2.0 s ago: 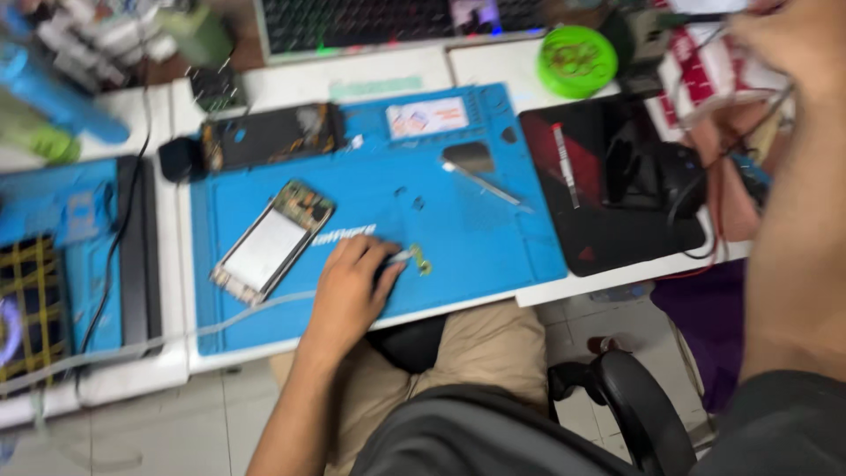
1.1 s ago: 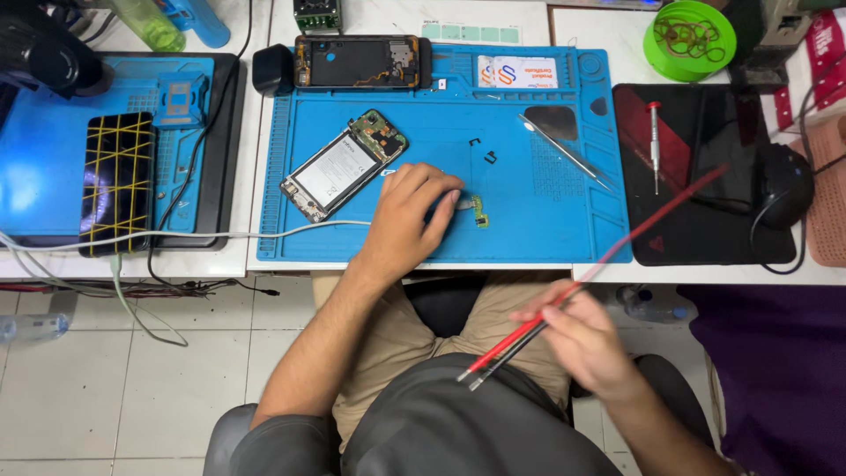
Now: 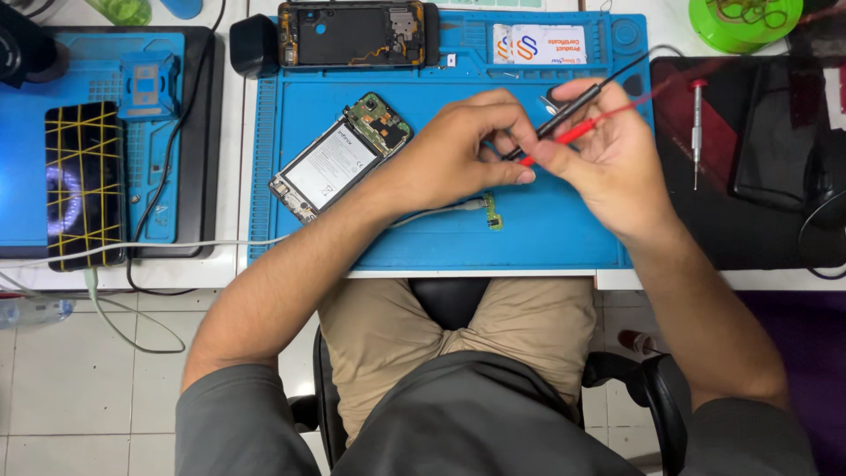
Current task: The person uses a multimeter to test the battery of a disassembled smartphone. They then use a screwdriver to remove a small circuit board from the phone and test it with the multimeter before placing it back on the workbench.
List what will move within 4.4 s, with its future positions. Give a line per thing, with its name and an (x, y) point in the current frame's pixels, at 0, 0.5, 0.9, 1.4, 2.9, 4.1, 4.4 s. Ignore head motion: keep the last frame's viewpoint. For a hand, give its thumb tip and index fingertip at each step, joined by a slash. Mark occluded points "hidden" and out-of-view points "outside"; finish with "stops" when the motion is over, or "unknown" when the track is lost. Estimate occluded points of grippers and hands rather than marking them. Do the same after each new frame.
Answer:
red multimeter probe: (562, 141) (592, 160) (571, 181) (570, 184) (567, 175) (567, 183) (566, 182)
black multimeter probe: (555, 120) (500, 118) (495, 131) (498, 136) (496, 132) (509, 151) (509, 150)
left hand: (531, 184)/(531, 154) (512, 160)/(508, 146) (514, 174)/(497, 155) (517, 179)/(502, 151) (516, 176)/(495, 148) (524, 196)/(514, 162) (523, 196)/(514, 164)
right hand: (544, 143)/(558, 99) (571, 172)/(582, 154) (544, 196)/(555, 180) (541, 199)/(553, 183) (540, 191)/(548, 177) (537, 200)/(549, 186) (536, 200)/(549, 185)

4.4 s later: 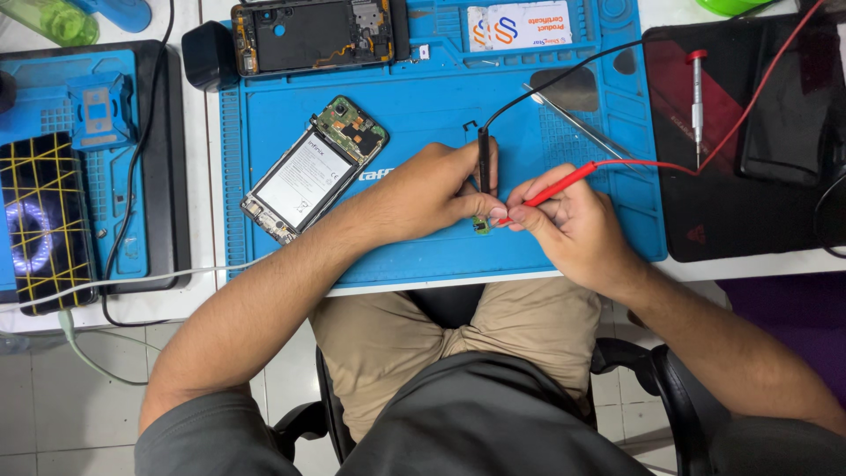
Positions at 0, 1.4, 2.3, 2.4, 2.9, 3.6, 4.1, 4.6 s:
red multimeter probe: (549, 192) (547, 183) (549, 188) (548, 188) (546, 190) (539, 192) (537, 188) (563, 166)
black multimeter probe: (484, 164) (482, 166) (481, 158) (481, 159) (481, 159) (475, 160) (473, 157) (501, 167)
right hand: (518, 213)/(530, 196) (517, 200)/(527, 189) (517, 207)/(530, 192) (516, 207)/(529, 194) (513, 209)/(526, 196) (512, 209)/(519, 194) (509, 209)/(517, 195) (533, 183)/(541, 158)

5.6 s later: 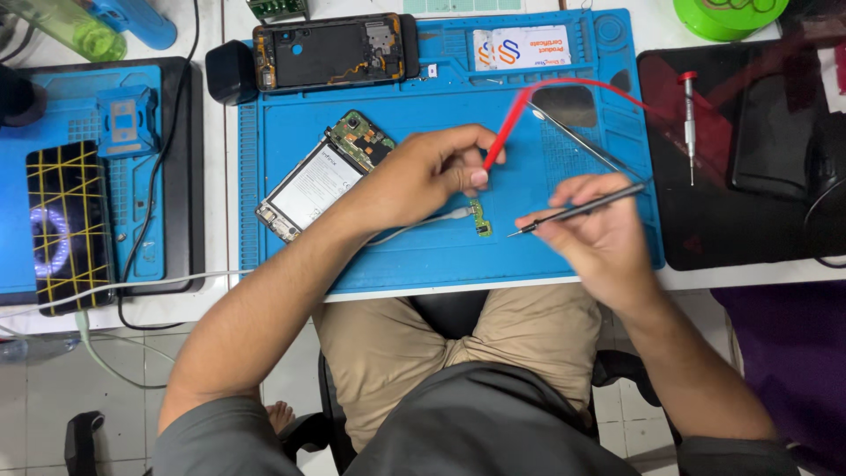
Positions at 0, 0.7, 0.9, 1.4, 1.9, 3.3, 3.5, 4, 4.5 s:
red multimeter probe: (504, 134) (493, 165) (493, 166) (492, 162) stops
black multimeter probe: (579, 210) (555, 218) (556, 220) (555, 219) (555, 219) (546, 216) (546, 216) (555, 215) (554, 216)
left hand: (487, 177)/(498, 161) (498, 210)/(493, 188) (499, 209)/(493, 188) (498, 205)/(492, 183) (498, 206)/(492, 182) (493, 201)/(486, 182) (495, 203)/(487, 183) (499, 204)/(494, 178) (500, 205)/(496, 174)
right hand: (555, 219)/(575, 200) (520, 231)/(539, 214) stops

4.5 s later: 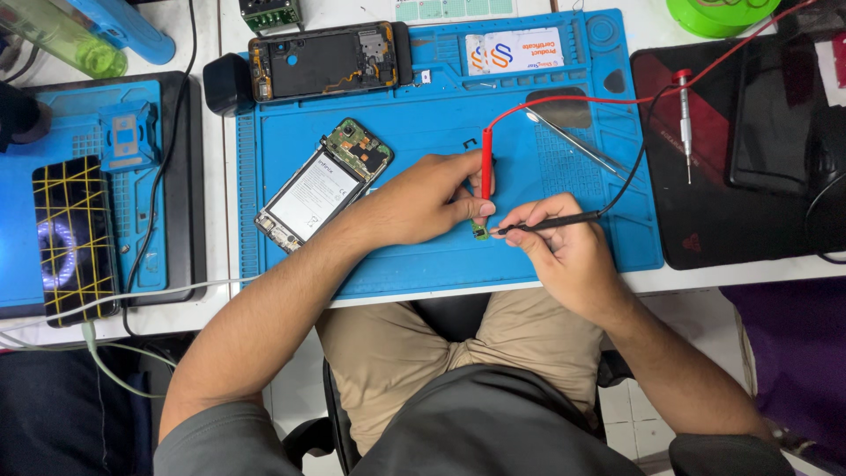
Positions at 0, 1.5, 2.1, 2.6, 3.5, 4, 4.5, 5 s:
red multimeter probe: (486, 167) (485, 167) (485, 166) (483, 166) (516, 173) (800, 303) hidden hidden
black multimeter probe: (549, 222) (548, 222) (548, 223) (541, 222) (569, 226) hidden hidden hidden
small green circuit board: (480, 229) (480, 229) (480, 229) (480, 229) (480, 229) (480, 229) (466, 230) (460, 247)
white charging cable: (241, 279) (241, 279) (241, 279) (241, 279) (241, 279) (215, 289) (210, 304) (159, 325)
left hand: (493, 212)/(489, 182) (492, 211)/(488, 183) (492, 211)/(488, 182) (492, 206)/(481, 189) (507, 222)/(513, 191) (443, 241)/(433, 215) (438, 255)/(439, 235) (427, 277)/(409, 253)
right hand: (515, 236)/(531, 220) (514, 236)/(530, 221) (515, 235)/(530, 220) (511, 232)/(525, 221) (531, 237)/(549, 196) outside (794, 299)/(808, 267) (457, 277)/(424, 224)

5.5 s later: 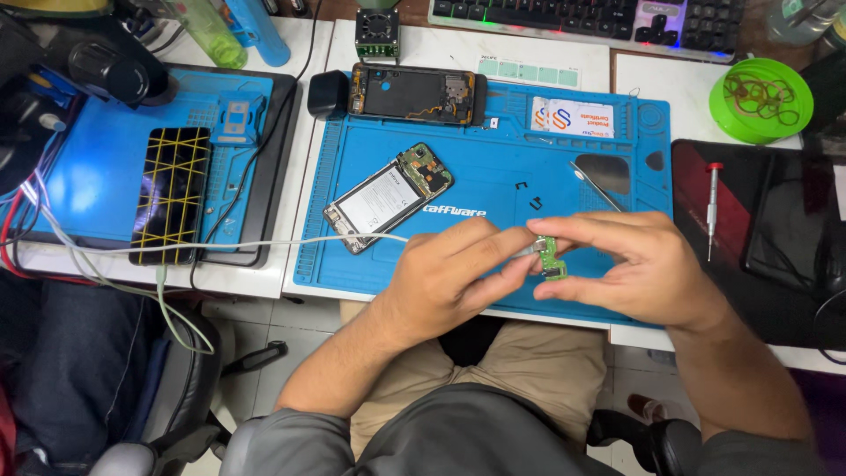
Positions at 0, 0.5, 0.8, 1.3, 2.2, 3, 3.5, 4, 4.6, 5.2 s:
small green circuit board: (550, 258) (553, 252) (555, 244) (579, 260) (556, 201) hidden hidden hidden hidden hidden
white charging cable: (293, 242) (283, 231) (296, 278) stops
opened smartphone with exposed battery: (387, 197) (387, 197) (387, 197) (387, 197) (400, 191) (559, 208) (571, 206) (569, 208) (574, 227) (584, 235)
left hand: (529, 264)/(532, 235) (447, 351)/(452, 336) (488, 272)/(489, 211) (551, 254)/(560, 230) (415, 217)/(385, 144) (531, 234)/(524, 179) (545, 239)/(540, 189) (551, 237)/(549, 187) (532, 252)/(529, 196) (539, 255)/(540, 200)
right hand: (541, 293)/(536, 225) (542, 288)/(536, 219) (546, 280)/(538, 212) (581, 286)/(589, 213) (570, 184)/(561, 164) (592, 194)/(617, 167) (603, 190)/(627, 168) (606, 188)/(616, 173) (610, 214)/(624, 196) (653, 213)/(688, 145)

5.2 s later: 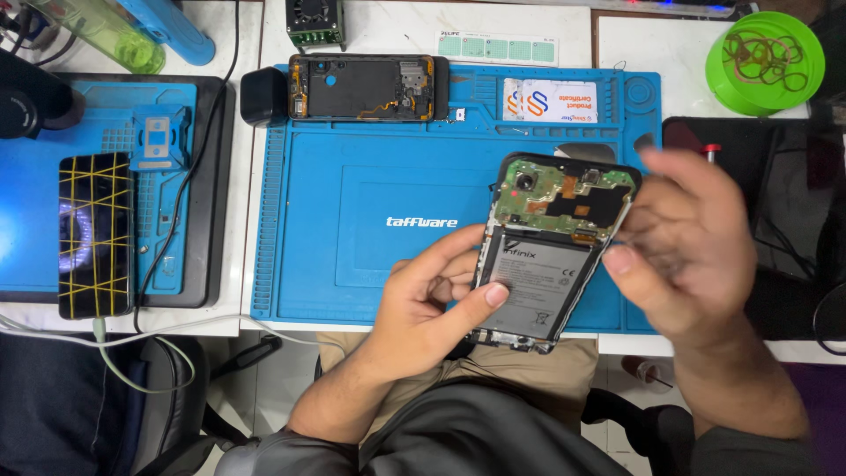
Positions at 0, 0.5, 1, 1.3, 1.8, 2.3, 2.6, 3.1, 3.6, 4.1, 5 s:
small green circuit board: hidden hidden hidden (521, 217) (519, 219) (531, 217) (529, 188) (527, 192) (521, 198) stops
opened smartphone with exposed battery: (549, 251) (547, 252) (494, 187) (359, 205) (357, 215) (366, 206) stops
left hand: (495, 292)/(493, 224) (504, 284)/(503, 224) (463, 221)/(451, 167) (342, 215)/(323, 180) (345, 226)/(321, 208) (523, 224)/(538, 188) (518, 206)/(533, 176) (521, 228)/(533, 169) (525, 233)/(529, 176) (520, 234)/(527, 179) (515, 229)/(530, 175)
right hand: (617, 250)/(656, 166) (592, 222)/(585, 172) (530, 200)/(514, 150) (541, 219)/(527, 197) (532, 232)/(526, 211) (532, 232)/(533, 204) outside outside outside outside outside

